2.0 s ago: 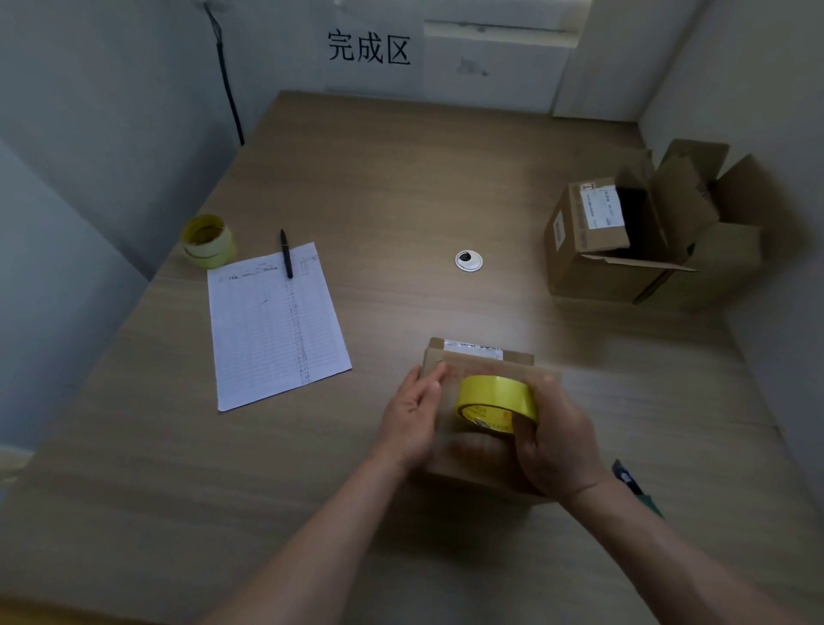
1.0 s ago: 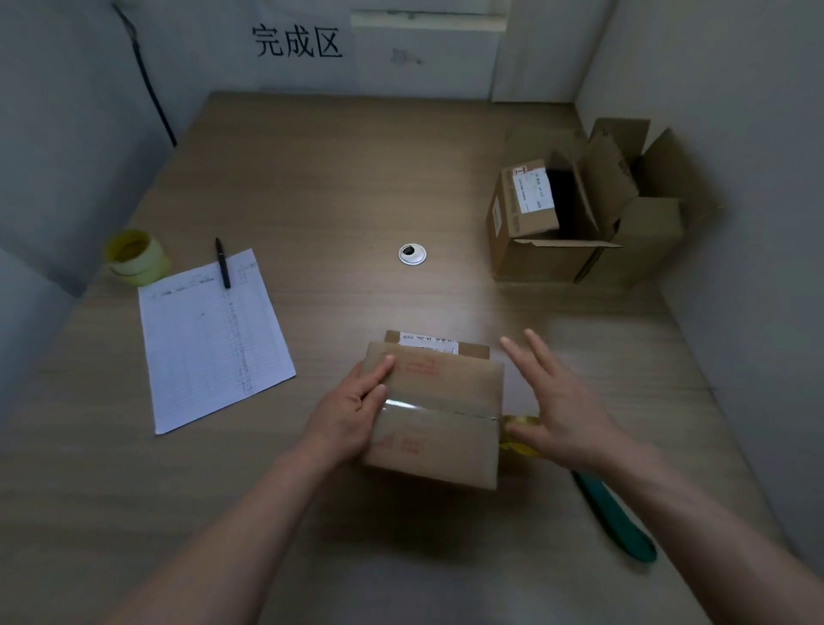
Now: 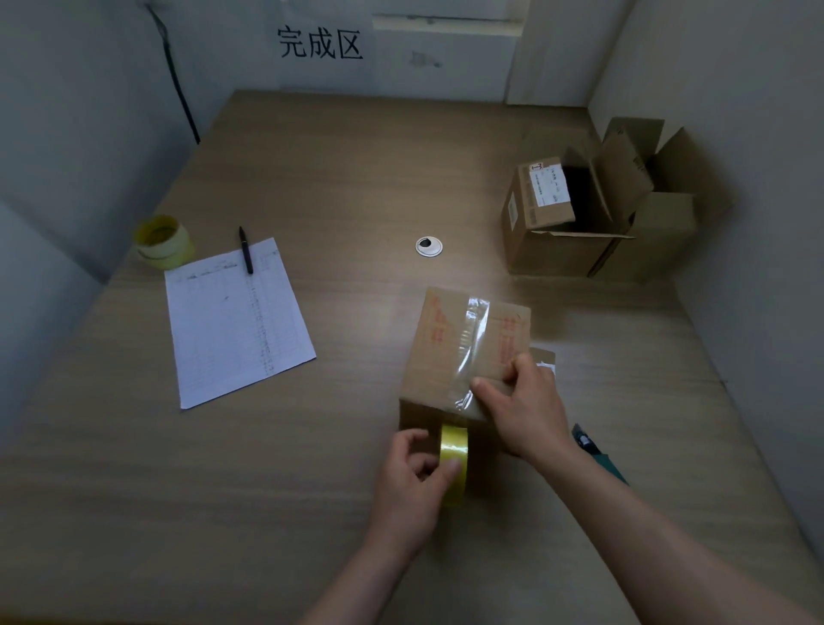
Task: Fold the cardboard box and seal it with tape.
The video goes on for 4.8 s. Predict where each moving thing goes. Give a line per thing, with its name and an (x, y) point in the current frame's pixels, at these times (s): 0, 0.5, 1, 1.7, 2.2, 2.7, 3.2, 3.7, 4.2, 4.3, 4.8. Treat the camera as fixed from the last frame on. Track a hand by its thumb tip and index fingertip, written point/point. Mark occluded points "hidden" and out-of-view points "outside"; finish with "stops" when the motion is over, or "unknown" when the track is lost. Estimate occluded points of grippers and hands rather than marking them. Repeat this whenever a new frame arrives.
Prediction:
thin yellow tape roll: (453, 461) (451, 481) (447, 479) (436, 492) (423, 509) (418, 449) (473, 424) (472, 417) (502, 514) (487, 506) (527, 430)
green utility knife: (603, 460) (610, 453) (616, 448) (535, 474) (628, 503) stops
left hand: (455, 465)/(432, 441) (453, 433)/(452, 440) (453, 432)/(455, 440) (455, 433)/(447, 457) (447, 463)/(449, 465) (435, 429)/(435, 434) (463, 386)/(481, 382) (442, 400)/(444, 362) (467, 452)/(468, 453) (454, 435)/(449, 455) (391, 377)/(374, 406)
right hand: (473, 377)/(499, 376) (513, 373)/(525, 382) (610, 462)/(605, 438) (547, 495)/(538, 467) (446, 414)/(463, 351) (471, 421)/(486, 360) (462, 393)/(446, 369) (462, 386)/(472, 396) (453, 467)/(447, 468) (453, 477)/(441, 445) (498, 400)/(519, 387)

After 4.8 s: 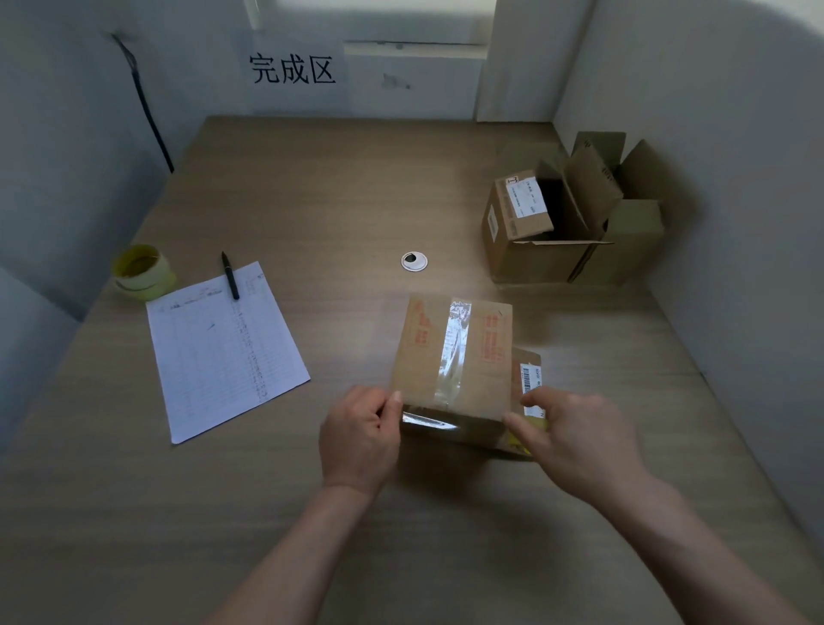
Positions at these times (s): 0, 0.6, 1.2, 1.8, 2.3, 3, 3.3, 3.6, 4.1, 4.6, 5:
small cardboard box with red print and barcode label: (455, 370) (455, 370) (463, 360) (451, 358) (458, 360) (450, 369) (451, 430) (447, 439) stops
thin yellow tape roll: (530, 436) (523, 429) (521, 426) (523, 400) (525, 381) (538, 373) (545, 371) (540, 361) (541, 342) (542, 344) (522, 350)
green utility knife: (629, 498) (629, 498) (629, 498) (629, 498) (629, 498) (629, 498) (629, 498) (618, 494) (591, 409) (566, 402) (592, 433)
left hand: (393, 394)/(379, 424) (389, 382)/(377, 409) (438, 397)/(437, 363) (426, 419)/(423, 378) (472, 410)/(425, 408) (530, 385)/(531, 355) (515, 391)/(517, 388) (510, 379)/(517, 375) (512, 373)/(519, 358) (509, 373)/(519, 356) (494, 368)/(505, 361)
right hand: (501, 407)/(518, 393) (496, 400)/(514, 387) (487, 421)/(483, 376) (494, 413)/(475, 366) (506, 392)/(474, 353) (525, 384)/(544, 366) (562, 386)/(575, 366) (616, 529)/(623, 502) (584, 421)/(570, 397) (558, 412)/(548, 394) (570, 426)/(572, 405)

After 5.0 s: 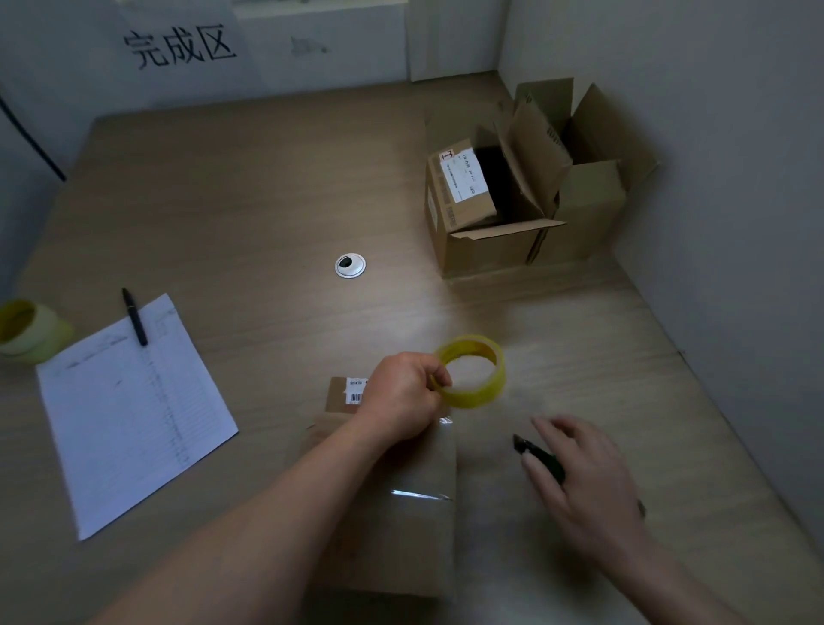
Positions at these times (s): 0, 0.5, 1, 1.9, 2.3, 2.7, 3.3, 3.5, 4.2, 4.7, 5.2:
small cardboard box with red print and barcode label: (389, 503) (389, 503) (389, 503) (370, 510) (419, 466) (420, 472) (420, 472) (420, 472) (420, 472) (420, 464) (415, 457)
thin yellow tape roll: (469, 371) (444, 331) (471, 348) (625, 549) (583, 590) outside outside outside (533, 535) (522, 519) (516, 505)
green utility knife: (554, 465) (572, 500) stops
left hand: (439, 397)/(450, 388) (429, 371)/(433, 361) (442, 378)/(449, 363) (349, 594)/(364, 436) (398, 475)/(358, 451) outside outside outside (339, 531)/(341, 560) (434, 545)/(429, 476) (438, 536)/(415, 477)
right hand: (530, 458)/(533, 425) (447, 412)/(425, 432) (456, 387)/(468, 301) (594, 480)/(602, 502) (544, 524)/(570, 568) outside outside outside (495, 522)/(493, 464) (490, 535)/(471, 468) (497, 542)/(476, 483)

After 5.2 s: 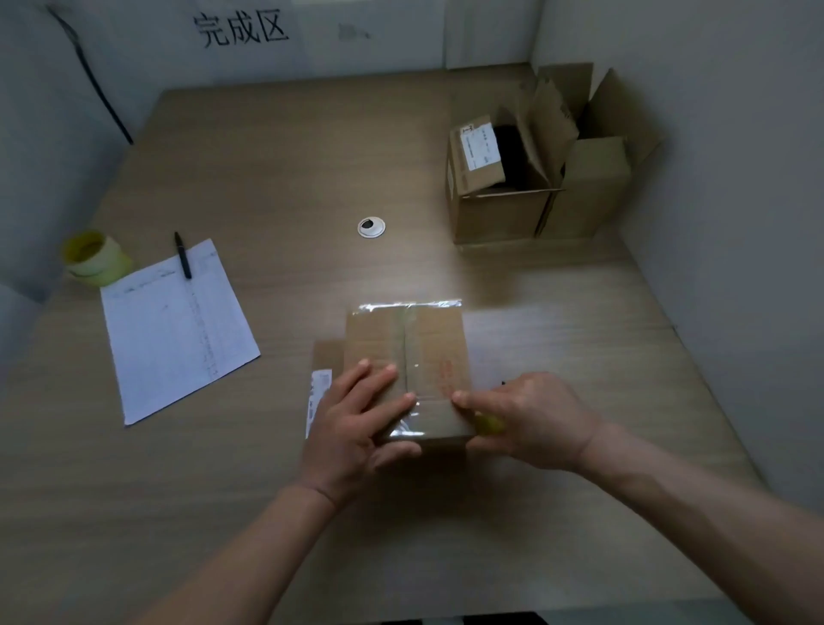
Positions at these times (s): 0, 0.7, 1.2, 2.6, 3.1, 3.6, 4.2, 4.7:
small cardboard box with red print and barcode label: (407, 374) (392, 377) (388, 381) (394, 414) stops
thin yellow tape roll: (491, 420) (491, 407) (514, 400) (545, 367) (547, 368) (549, 366) (548, 359) (541, 357)
green utility knife: (539, 439) (539, 439) (539, 439) (595, 493) (554, 461) (558, 448) (568, 448) (570, 472)
left hand: (419, 436)/(406, 392) (455, 426)/(446, 359) (500, 402)/(511, 347) (509, 386)/(511, 377) (512, 386)/(513, 377) (514, 387)/(515, 377) (513, 380)/(515, 371) (514, 381)/(527, 366)
right hand: (471, 450)/(458, 399) (466, 430)/(441, 374) (503, 409)/(502, 371) (601, 525)/(588, 491) (565, 481)/(547, 454) (574, 465)/(549, 447) (571, 466)/(567, 447) (507, 371)/(507, 337)

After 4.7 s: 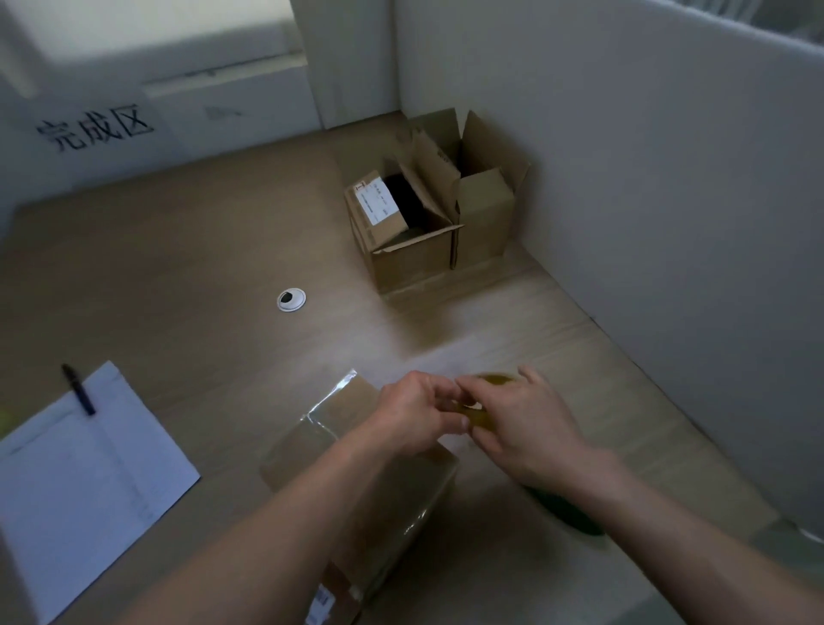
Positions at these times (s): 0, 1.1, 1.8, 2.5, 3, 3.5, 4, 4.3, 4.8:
small cardboard box with red print and barcode label: (367, 490) (357, 470) (358, 468) (358, 465) (354, 465) (349, 466) (360, 457) (362, 459) (248, 454)
thin yellow tape roll: (489, 399) (428, 420) (441, 469) (496, 531) (487, 536) (476, 543) stops
left hand: (472, 426)/(479, 406) (385, 497)/(328, 459) (357, 522)/(301, 466) (358, 505)/(311, 457) (357, 504)/(315, 458) (345, 508)/(311, 457) (348, 502)/(312, 454) (350, 492)/(275, 451) (214, 440)/(244, 442)
right hand: (463, 419)/(453, 384) (423, 415)/(426, 430) (441, 429)/(447, 438) (485, 529)/(483, 488) (419, 481)/(429, 430) (282, 434)/(282, 376) (368, 346)/(361, 357) (382, 357)/(385, 383) (346, 370)/(351, 387)

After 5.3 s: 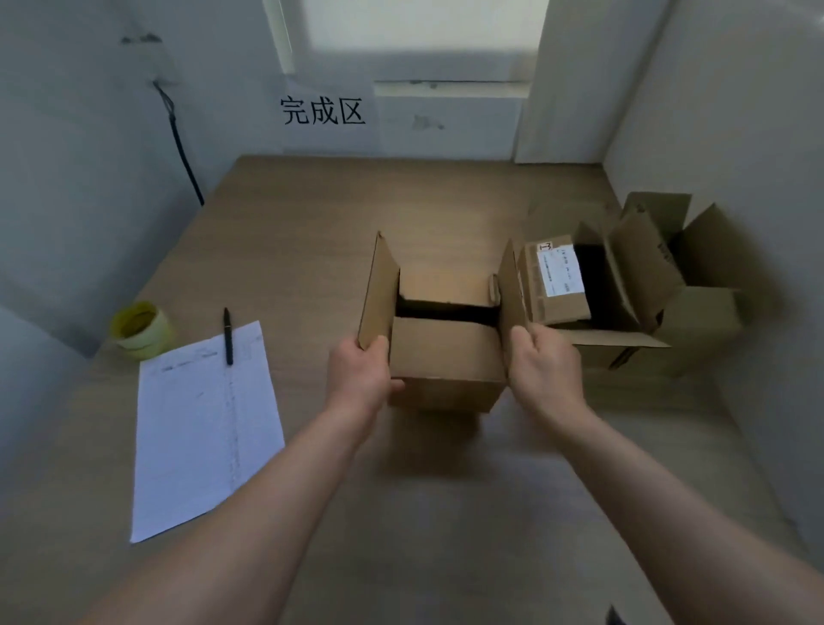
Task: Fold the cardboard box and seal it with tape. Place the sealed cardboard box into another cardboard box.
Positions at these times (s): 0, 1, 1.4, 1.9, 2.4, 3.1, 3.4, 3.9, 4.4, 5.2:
left hand: (382, 336)/(376, 332) (262, 478)/(246, 439) unknown
right hand: (522, 329)/(512, 357) (311, 452)/(315, 402) outside unknown

